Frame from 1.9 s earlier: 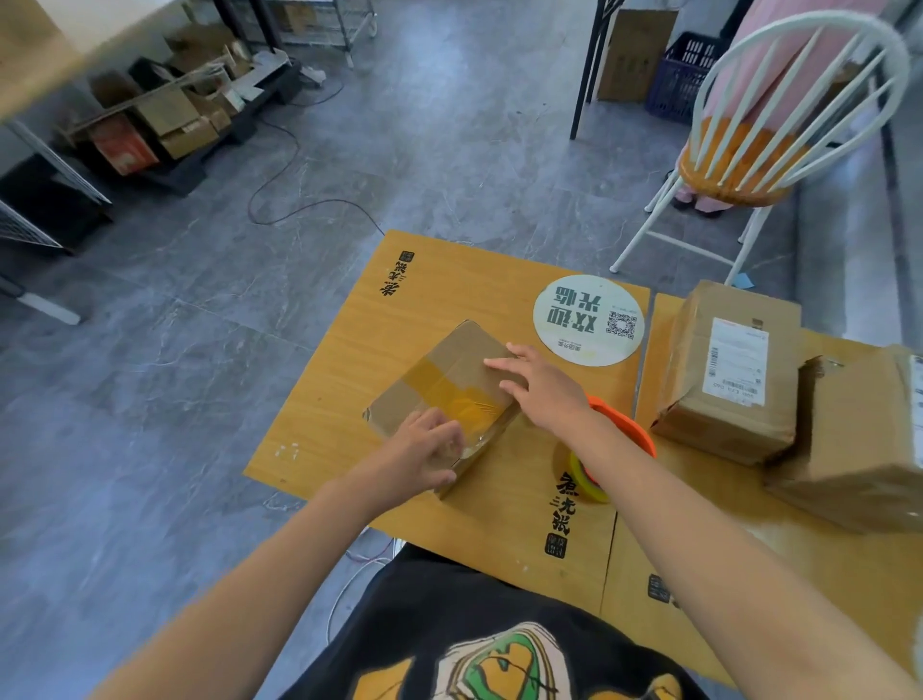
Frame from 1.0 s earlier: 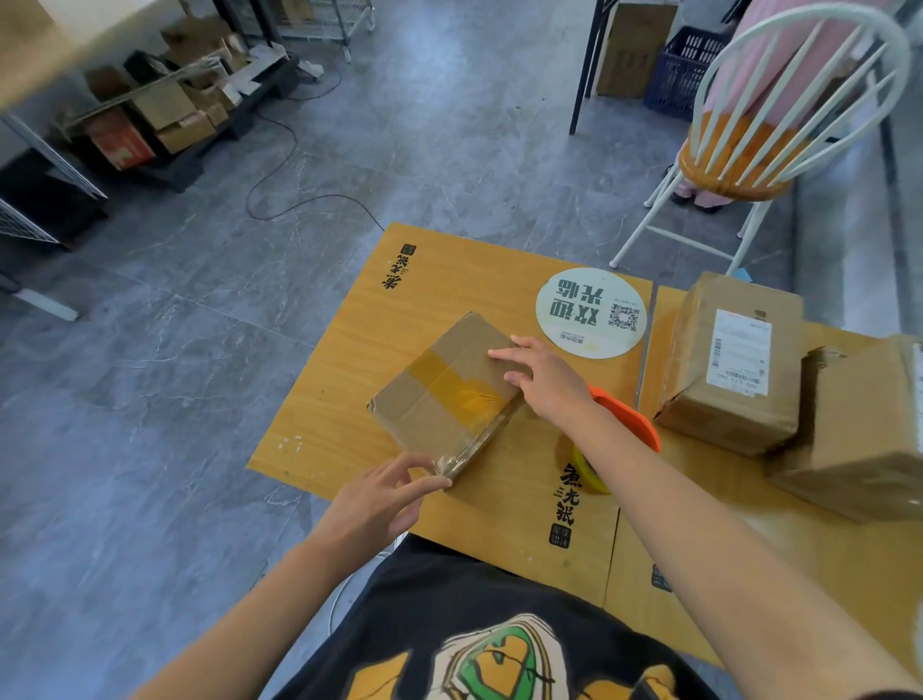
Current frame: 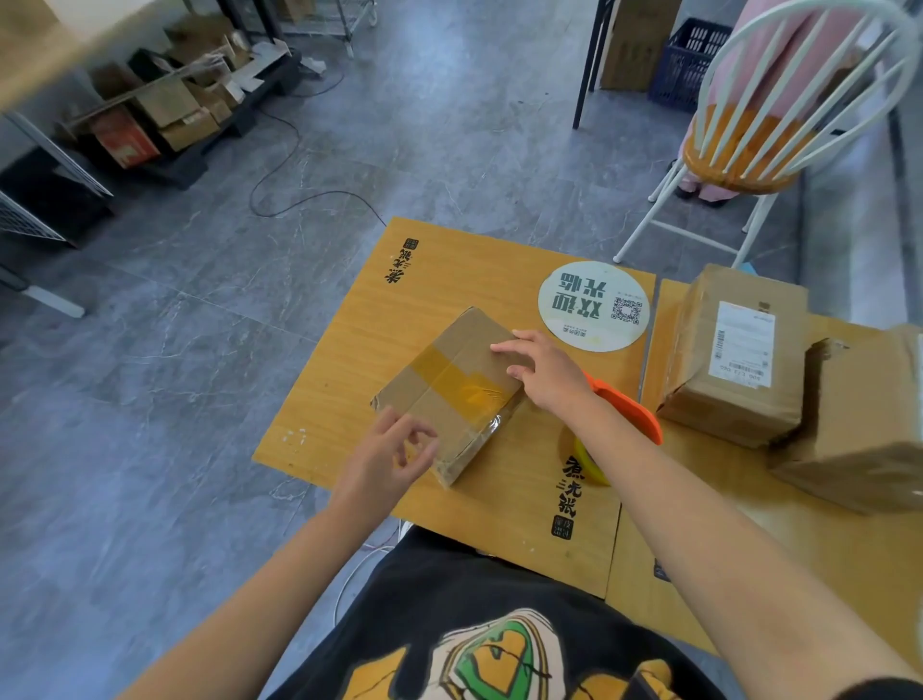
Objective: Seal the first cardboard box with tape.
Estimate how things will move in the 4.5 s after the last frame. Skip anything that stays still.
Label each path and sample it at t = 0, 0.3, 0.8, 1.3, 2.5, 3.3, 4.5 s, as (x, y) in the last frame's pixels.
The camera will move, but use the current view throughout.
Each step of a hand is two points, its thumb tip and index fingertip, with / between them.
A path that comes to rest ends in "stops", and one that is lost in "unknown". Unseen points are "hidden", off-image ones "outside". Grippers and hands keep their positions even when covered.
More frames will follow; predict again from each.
cardboard box with yellow tape and scribbled label: (451, 391) (465, 407) (493, 405) stops
left hand: (437, 447)/(436, 442) (430, 411)/(416, 397) (420, 379)/(427, 374) (464, 446)/(452, 455) (403, 431)/(399, 430) (418, 425)/(423, 390) (399, 366)/(419, 392)
right hand: (512, 366)/(491, 346) (532, 385)/(508, 367) (545, 401)/(547, 407) (474, 455)/(478, 452) (485, 443)/(491, 442) (509, 424)/(503, 383) (571, 377)/(574, 359)

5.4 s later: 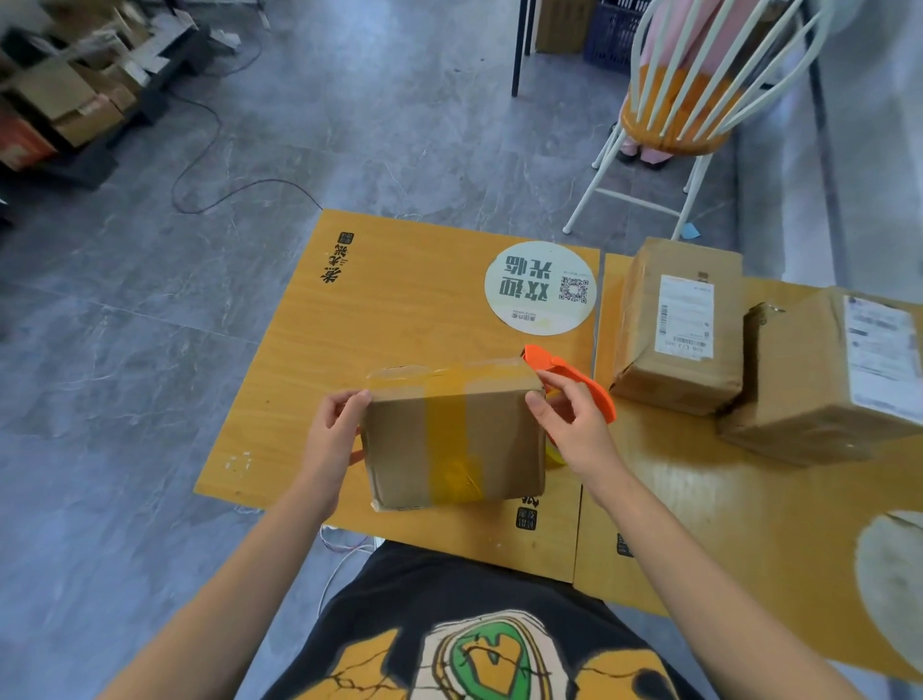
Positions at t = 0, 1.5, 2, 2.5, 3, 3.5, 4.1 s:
cardboard box with yellow tape and scribbled label: (453, 436) (418, 429) (435, 403) (430, 396) (429, 400) (427, 398) (420, 387)
orange tape dispenser with tape roll: (571, 393) (578, 384) (621, 410) (612, 410) (596, 415) (557, 448) (564, 474)
left hand: (365, 391)/(368, 395) (427, 490)/(403, 378) (449, 456)/(413, 351) (446, 450)/(411, 342) (442, 454)/(415, 344) (442, 450)/(414, 340) (487, 440)/(484, 361)
right hand: (528, 393)/(533, 372) (542, 412)/(561, 371) (571, 455)/(603, 404) (579, 465)/(581, 444) (549, 406)/(556, 412) (545, 393)/(561, 412) (586, 425)/(587, 440)

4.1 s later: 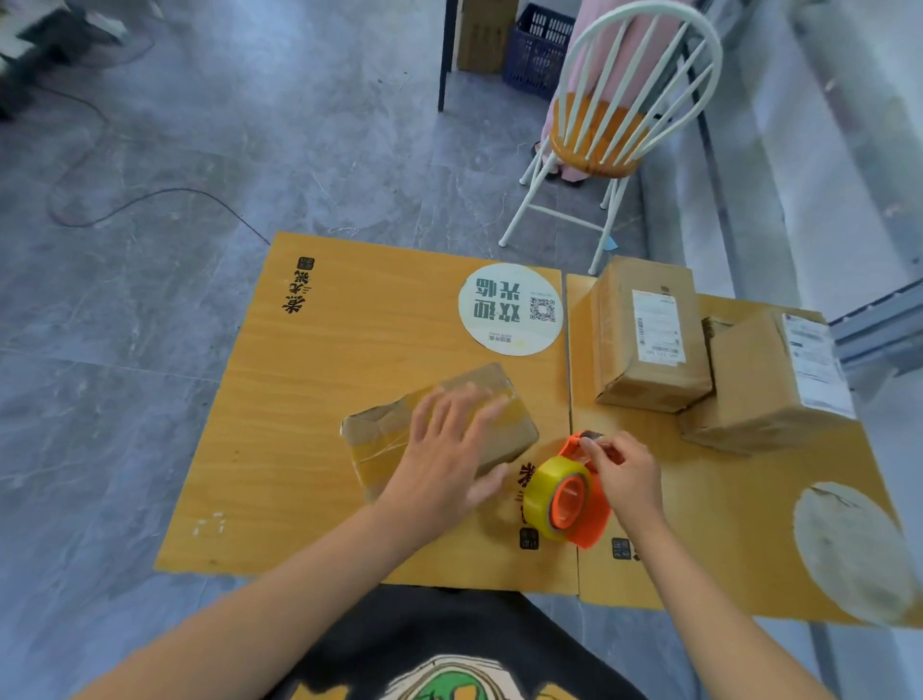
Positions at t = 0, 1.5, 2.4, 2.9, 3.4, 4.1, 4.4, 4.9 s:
orange tape dispenser with tape roll: (568, 492) (519, 508) (534, 500) (536, 485) (562, 486) (553, 471) (555, 470) (545, 474)
left hand: (511, 474)/(502, 396) (492, 514)/(498, 468) (525, 511)/(504, 498) (528, 494)/(509, 480) (562, 492)/(550, 486) (527, 472)/(498, 445) (532, 467)/(523, 426) (393, 379)/(399, 358)
right hand: (582, 443)/(585, 457) (581, 486)/(575, 494) (590, 497)/(577, 490) (582, 501)/(565, 518) (595, 502)/(587, 508) (577, 499)/(586, 490) (576, 481)/(579, 490) (492, 355)/(502, 339)

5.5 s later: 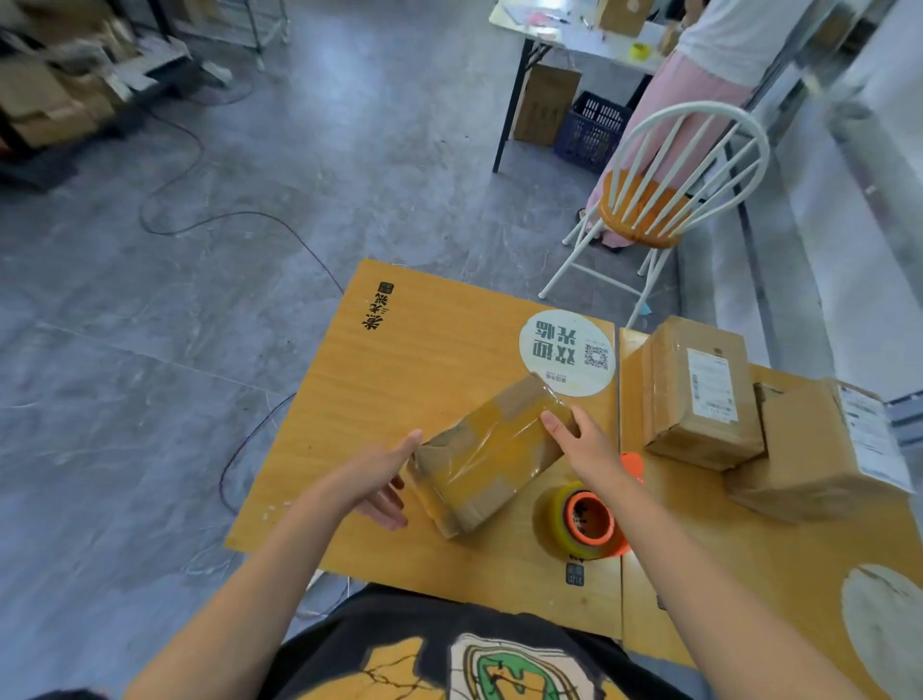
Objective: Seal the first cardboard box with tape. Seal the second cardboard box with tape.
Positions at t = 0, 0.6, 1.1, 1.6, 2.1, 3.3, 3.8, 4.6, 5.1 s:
cardboard box with yellow tape and scribbled label: (487, 456) (471, 422) (471, 445) (470, 444) (471, 439) (527, 317) stops
left hand: (423, 434)/(400, 486) (399, 411)/(414, 416) (419, 434)/(382, 408) (430, 422)/(399, 427) (429, 415)/(429, 410) (508, 319)/(500, 294) (509, 324)/(499, 299) (652, 355)/(645, 333) (688, 379)/(664, 365)
right hand: (543, 407)/(555, 399) (554, 409)/(545, 421) (533, 471)/(550, 460) (528, 458)/(540, 452) (503, 458)/(495, 463) (562, 329)/(567, 320) (619, 352)/(611, 338) (745, 390)/(748, 370) (735, 399)/(769, 381)

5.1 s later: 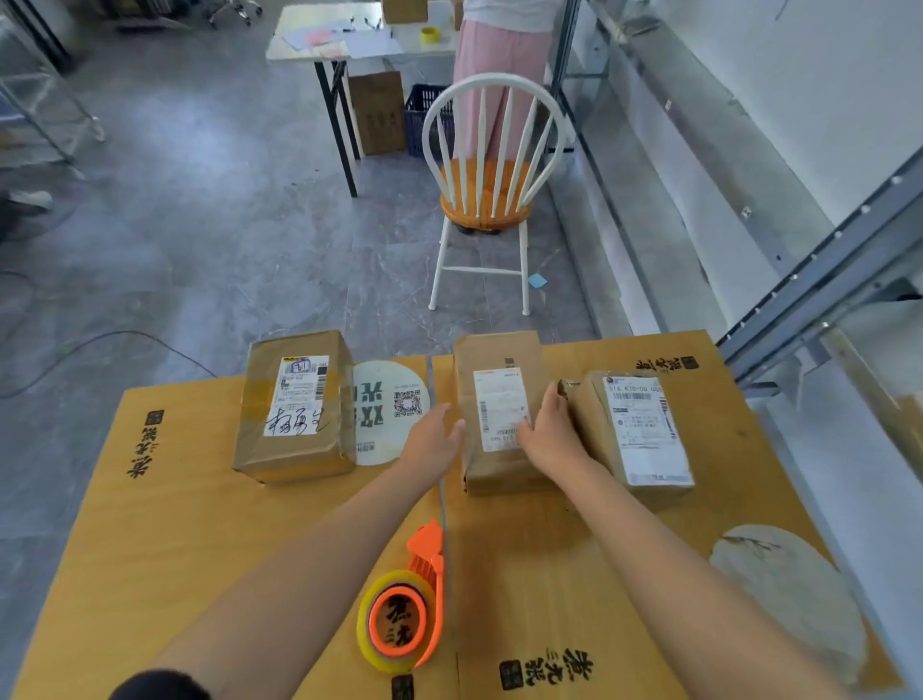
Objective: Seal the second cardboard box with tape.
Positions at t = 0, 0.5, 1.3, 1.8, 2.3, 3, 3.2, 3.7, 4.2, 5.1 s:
orange tape dispenser with tape roll: (404, 602) (404, 602) (404, 602) (404, 602) (404, 602) (406, 601) (412, 600) (414, 599) (308, 589) (205, 677)
cardboard box with white shipping label: (503, 410) (493, 412) (354, 454) (231, 613) (214, 639) (214, 645) (210, 652) (215, 661) (186, 695) (186, 695)
left hand: (463, 419)/(448, 404) (460, 419)/(454, 417) (300, 496)/(296, 470) (162, 652)/(177, 605) (160, 667)/(176, 637) (182, 661)/(188, 643) (175, 680)/(189, 659) (177, 687)/(187, 682) (168, 632)/(156, 599) (159, 651)/(156, 629)
right hand: (522, 420)/(558, 381) (518, 421)/(535, 408) (391, 464)/(417, 421) (292, 592)/(320, 576) (268, 617)/(297, 601) (339, 633)/(383, 606) (355, 627)/(406, 592) (362, 622)/(381, 658) (258, 600)/(292, 607) outside

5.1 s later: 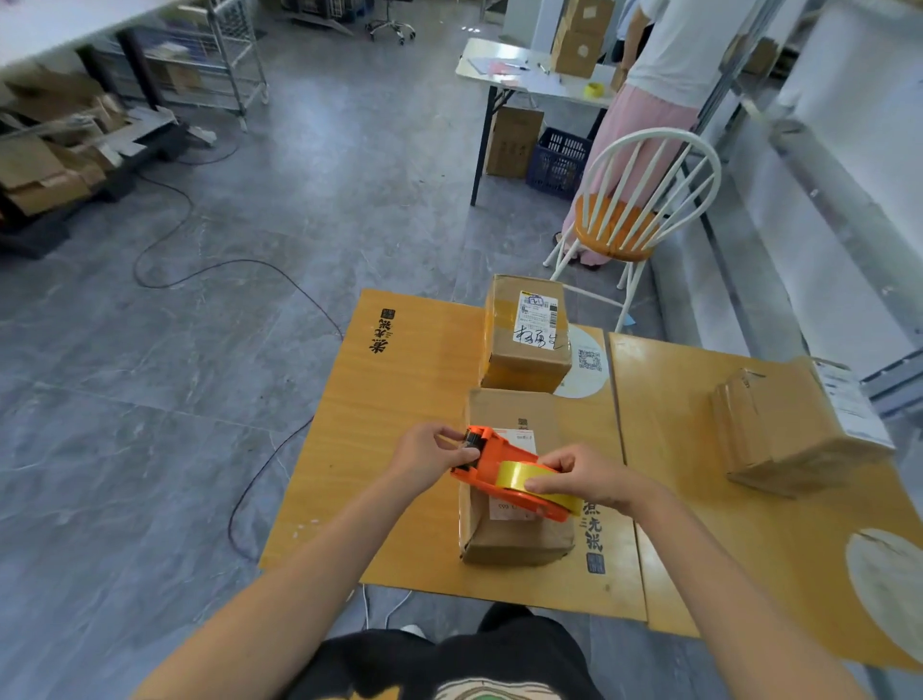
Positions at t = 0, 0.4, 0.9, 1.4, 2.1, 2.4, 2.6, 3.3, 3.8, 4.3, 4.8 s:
orange tape dispenser with tape roll: (516, 475) (517, 474) (519, 476) (516, 477) (538, 474) (554, 480) (580, 458) (554, 359) (563, 351) (567, 331) (610, 366)
left hand: (478, 450)/(462, 440) (478, 448)/(454, 450) (483, 444)/(465, 440) (450, 432)/(431, 438) (412, 370)/(393, 380) (397, 353)/(386, 362) (397, 359)/(393, 377) (504, 406)/(518, 417) (520, 399)/(534, 405) (543, 414)/(556, 411) (483, 397)/(495, 403)
right hand: (520, 484)/(527, 494) (503, 463)/(526, 474) (507, 467)/(526, 477) (499, 460)/(536, 480) (535, 464)/(545, 478) (574, 486)/(562, 488) (615, 442)/(590, 454) (591, 350)/(573, 369) (601, 330)/(581, 340) (605, 316)/(584, 334) (639, 348)/(623, 371)

